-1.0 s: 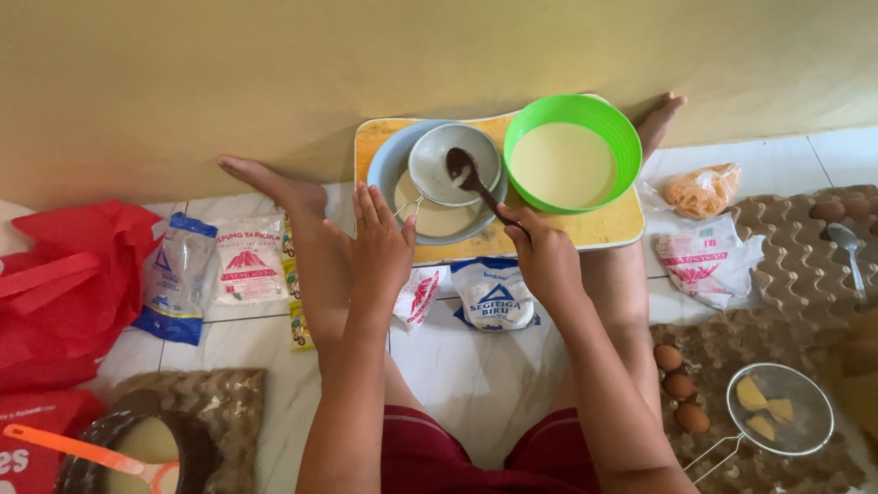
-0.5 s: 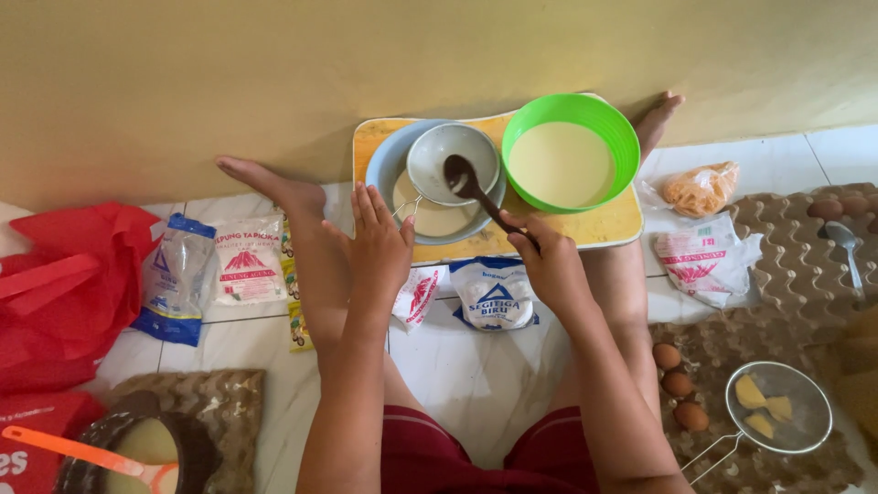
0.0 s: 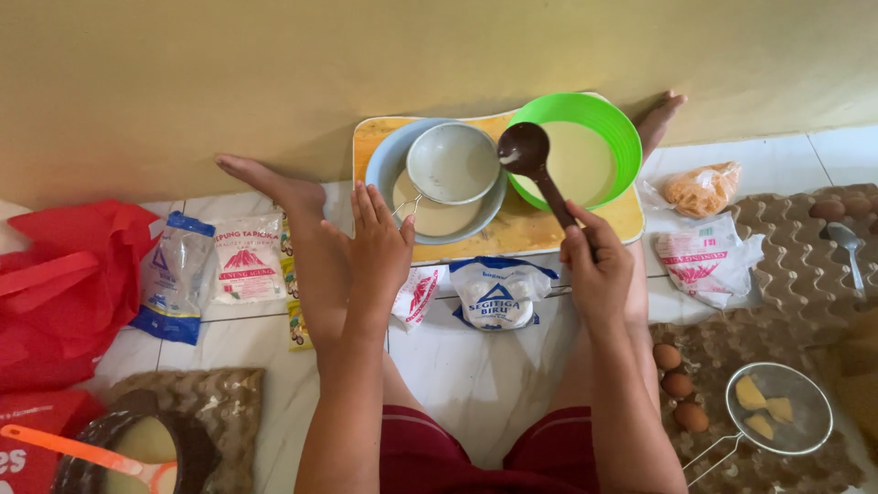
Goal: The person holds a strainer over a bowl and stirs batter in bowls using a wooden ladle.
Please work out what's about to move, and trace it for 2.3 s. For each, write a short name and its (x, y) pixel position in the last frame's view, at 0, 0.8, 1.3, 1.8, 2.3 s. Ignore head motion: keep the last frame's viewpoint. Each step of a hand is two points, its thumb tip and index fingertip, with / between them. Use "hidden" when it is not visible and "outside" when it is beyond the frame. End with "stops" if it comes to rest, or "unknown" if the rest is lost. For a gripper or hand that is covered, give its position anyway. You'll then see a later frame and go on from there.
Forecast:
dark brown wooden ladle: (543, 180) (552, 186) (554, 177) (532, 174) (498, 168)
right hand: (574, 230)/(570, 204) (577, 205)/(575, 196) (587, 206)/(584, 195) (562, 206)/(559, 190) (521, 217)/(518, 187)

